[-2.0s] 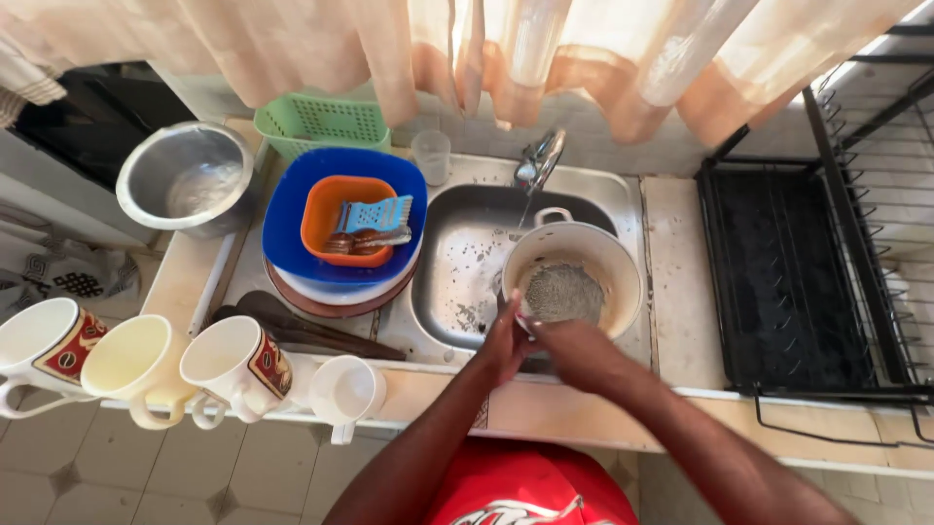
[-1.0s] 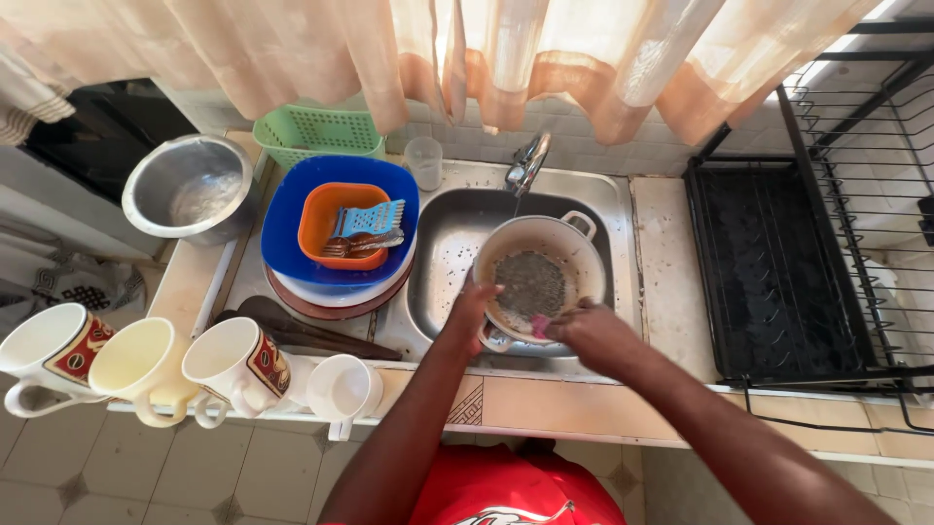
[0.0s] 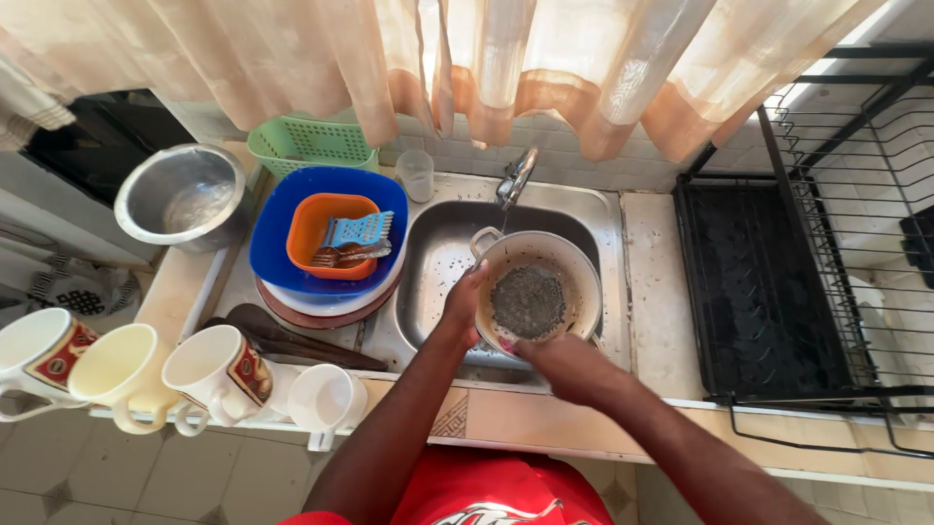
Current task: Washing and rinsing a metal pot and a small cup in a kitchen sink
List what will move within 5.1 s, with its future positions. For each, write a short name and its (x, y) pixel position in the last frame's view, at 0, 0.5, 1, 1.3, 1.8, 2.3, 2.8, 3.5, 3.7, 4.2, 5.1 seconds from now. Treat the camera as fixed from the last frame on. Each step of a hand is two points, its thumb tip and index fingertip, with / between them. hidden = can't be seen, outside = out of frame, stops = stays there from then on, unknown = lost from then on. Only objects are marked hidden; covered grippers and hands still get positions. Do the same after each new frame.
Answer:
orange metal pot with two handles: (537, 293) (552, 320) (574, 341) (563, 325) (562, 317) (544, 308) (548, 326) (561, 332) (541, 314) (535, 314) (548, 325)
pink scrubbing cloth: (509, 346) (577, 364) (617, 272) (593, 284) (584, 283) (572, 275) (561, 268) (549, 271) (557, 286) (581, 334) (560, 288)
left hand: (492, 262)/(499, 260) (502, 276)/(514, 266) (531, 292)/(534, 312) (543, 303)/(553, 314) (567, 328)/(546, 337) (554, 335)/(538, 347) (553, 346)/(530, 358) (538, 335)/(518, 354) (500, 310)/(506, 309) (490, 292)/(506, 290) (542, 317)/(546, 328)
right hand: (552, 369)/(516, 344) (578, 366)/(563, 356) (620, 276)/(626, 274) (582, 292)/(596, 299) (587, 272)/(593, 251) (564, 270)/(563, 258) (563, 263)/(546, 268) (574, 265)/(539, 273) (592, 278)/(571, 291) (594, 331)/(597, 302) (574, 269)/(568, 249)

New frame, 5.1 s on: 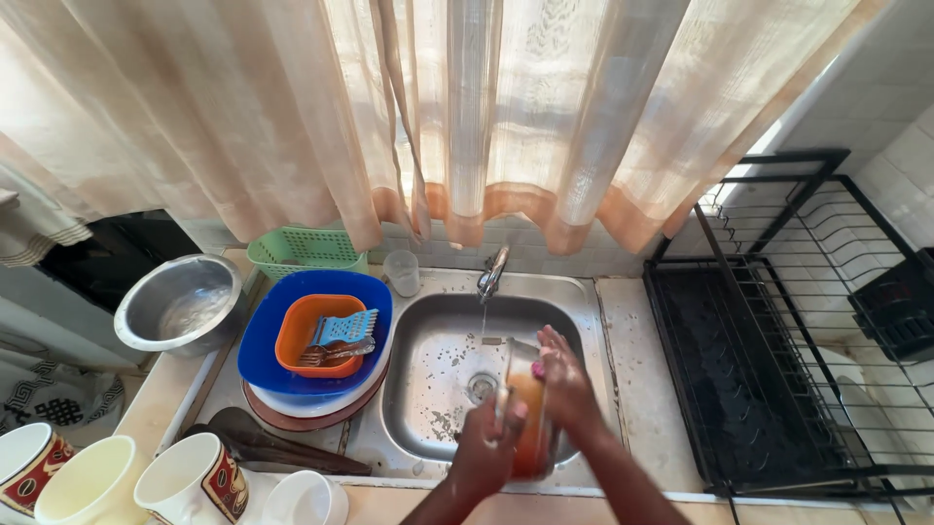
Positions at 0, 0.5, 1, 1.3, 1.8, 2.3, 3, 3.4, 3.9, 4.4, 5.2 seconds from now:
orange metal pot with two handles: (527, 408) (526, 405) (524, 403) (517, 400) (541, 411) (534, 400) (500, 380) (500, 368) (519, 398) (509, 375) (508, 382)
pink scrubbing cloth: (539, 370) (541, 357) hidden hidden hidden hidden (548, 406) (533, 374) (516, 340) (505, 399) hidden
left hand: (520, 401)/(526, 412) (521, 405)/(523, 416) (529, 413)/(528, 426) (521, 404)/(521, 416) (542, 433)/(540, 444) (514, 421)/(514, 431) (485, 391)/(488, 386) (494, 367)/(505, 378) (517, 384)/(517, 405) (484, 369)/(501, 396) (499, 382)/(499, 410)
right hand: (549, 350)/(543, 331) (550, 344)/(525, 340) (548, 360)/(526, 353) (541, 377)/(533, 349) (543, 361)/(540, 373) (552, 367)/(532, 366) (545, 413)/(556, 383) (501, 422)/(504, 372) (514, 350)/(524, 325) (492, 439)/(499, 441) (500, 412)/(490, 366)

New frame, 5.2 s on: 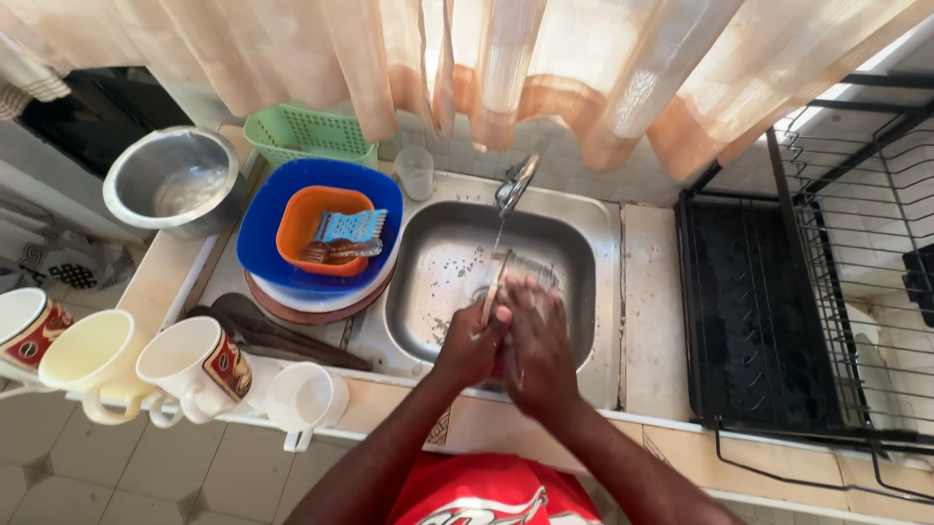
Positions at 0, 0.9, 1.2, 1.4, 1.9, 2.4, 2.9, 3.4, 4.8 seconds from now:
orange metal pot with two handles: (521, 302) (519, 316) (514, 315) (511, 315) (491, 322) (330, 208) (126, 125) (145, 143) (144, 149)
pink scrubbing cloth: hidden (578, 306) (577, 322) (572, 339) (560, 314) (584, 340) (600, 337) (598, 342) (552, 349)
left hand: (511, 301)/(507, 328) (465, 283)/(489, 284) (458, 289)/(479, 286) (456, 291)/(479, 290) (488, 300)/(490, 314) (397, 273)/(357, 281) (207, 146)/(177, 163) (212, 160)/(200, 173) (481, 404)/(478, 383)
right hand: (508, 331)/(504, 284) (581, 294)/(564, 280) (583, 330)/(578, 298) (564, 347)/(575, 315) (551, 327)/(539, 303) (594, 332)/(584, 320) (609, 331)/(594, 328) (607, 334)/(596, 327) (554, 334)/(539, 339)

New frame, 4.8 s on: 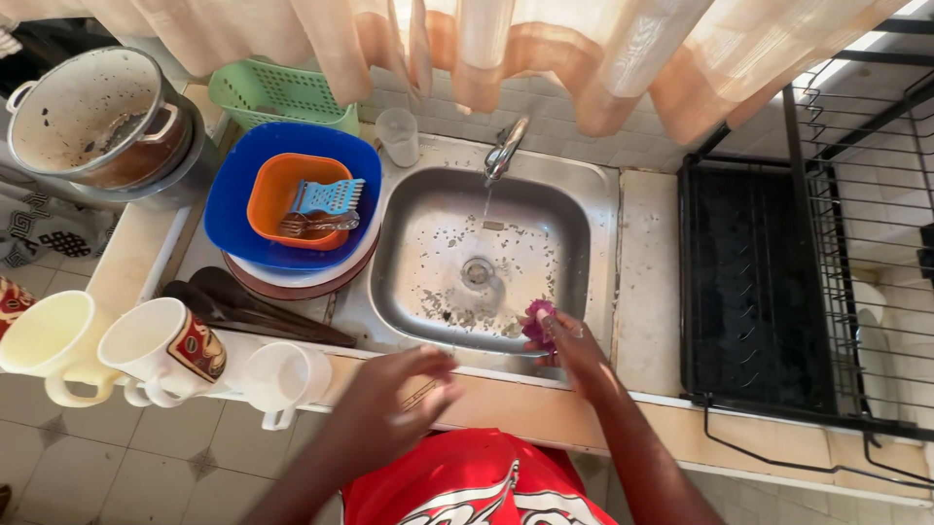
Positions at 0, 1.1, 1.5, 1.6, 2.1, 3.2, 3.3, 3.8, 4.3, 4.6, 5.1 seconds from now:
pink scrubbing cloth: (540, 327) (587, 167) (603, 174) stops
white mug with red pattern: (162, 346) (162, 346) (162, 346) (162, 346) (162, 346) (162, 346) (162, 346) (169, 346) (174, 332) (212, 301) (495, 272)
left hand: (457, 391)/(455, 368) (463, 313)/(468, 318) (467, 318)/(471, 322) (465, 318)/(470, 324) (462, 323)/(469, 325) (288, 393)/(287, 380) (215, 396)/(203, 391) (170, 380)/(195, 397) (171, 380)/(209, 385) (226, 374)/(247, 368) (477, 319)/(480, 331)
right hand: (541, 313)/(526, 316) (564, 187)/(587, 158) (480, 167)/(503, 158) (478, 166)/(511, 153) (485, 159)/(496, 178) (513, 323)/(500, 312) (511, 323)/(499, 313) (498, 313)/(485, 304) (504, 310)/(494, 300) (487, 289)/(471, 292) (523, 256)/(488, 247)

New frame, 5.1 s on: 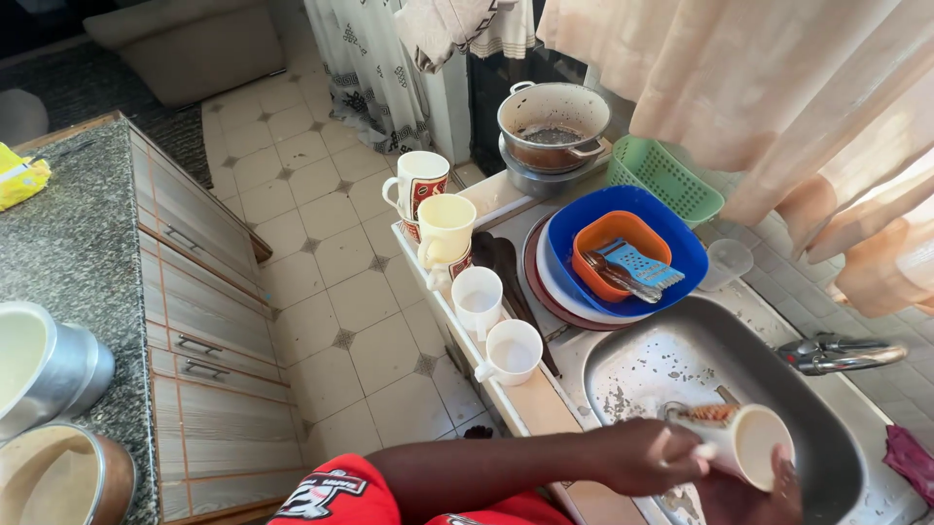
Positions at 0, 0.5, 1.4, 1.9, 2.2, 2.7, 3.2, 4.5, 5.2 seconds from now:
white mug with red pattern: (734, 440) (785, 491) (746, 434) (735, 406) (710, 386) (706, 392) (717, 377) (722, 388) (722, 362)
left hand: (706, 463)/(686, 472) (774, 427)/(754, 439) (751, 348)/(759, 377) (689, 356)/(706, 381) (682, 343)/(698, 367) (676, 328)/(664, 326) (679, 317)/(673, 321) (694, 320)/(711, 338) (720, 359)/(717, 326)
right hand: (784, 456)/(737, 414) (804, 493)/(772, 475) (775, 431)/(766, 431) (762, 400)/(753, 412) (753, 367)/(722, 363) (742, 371)/(720, 377) (736, 352)/(709, 356) (746, 366)/(735, 368) (757, 347)/(725, 361)

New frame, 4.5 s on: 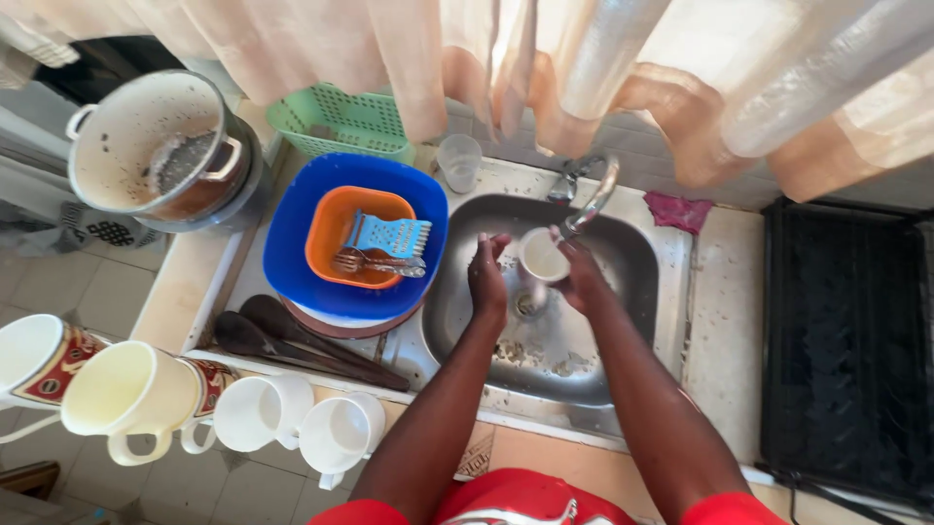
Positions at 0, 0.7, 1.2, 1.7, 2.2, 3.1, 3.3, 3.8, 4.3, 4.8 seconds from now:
white mug with red pattern: (543, 257) (527, 247) (517, 250) (536, 267) (528, 268) (537, 262) (535, 260) (532, 264) (531, 260) (538, 265)
left hand: (481, 235)/(505, 234) (522, 255)/(501, 225) (512, 232)/(500, 232) (517, 230)/(545, 226) (522, 236)/(537, 234) (523, 241)/(538, 245) (521, 241)/(541, 244) (515, 227)/(543, 223) (511, 224)/(543, 228) (540, 221)/(549, 235)
right hand: (544, 232)/(539, 236) (539, 220)/(528, 245) (519, 245)/(528, 238) (524, 219)/(530, 192) (520, 269)/(520, 236) (536, 252)/(530, 238) (532, 258)/(527, 241) (528, 231)/(529, 230) (548, 230)/(547, 232) (556, 225)/(551, 227)

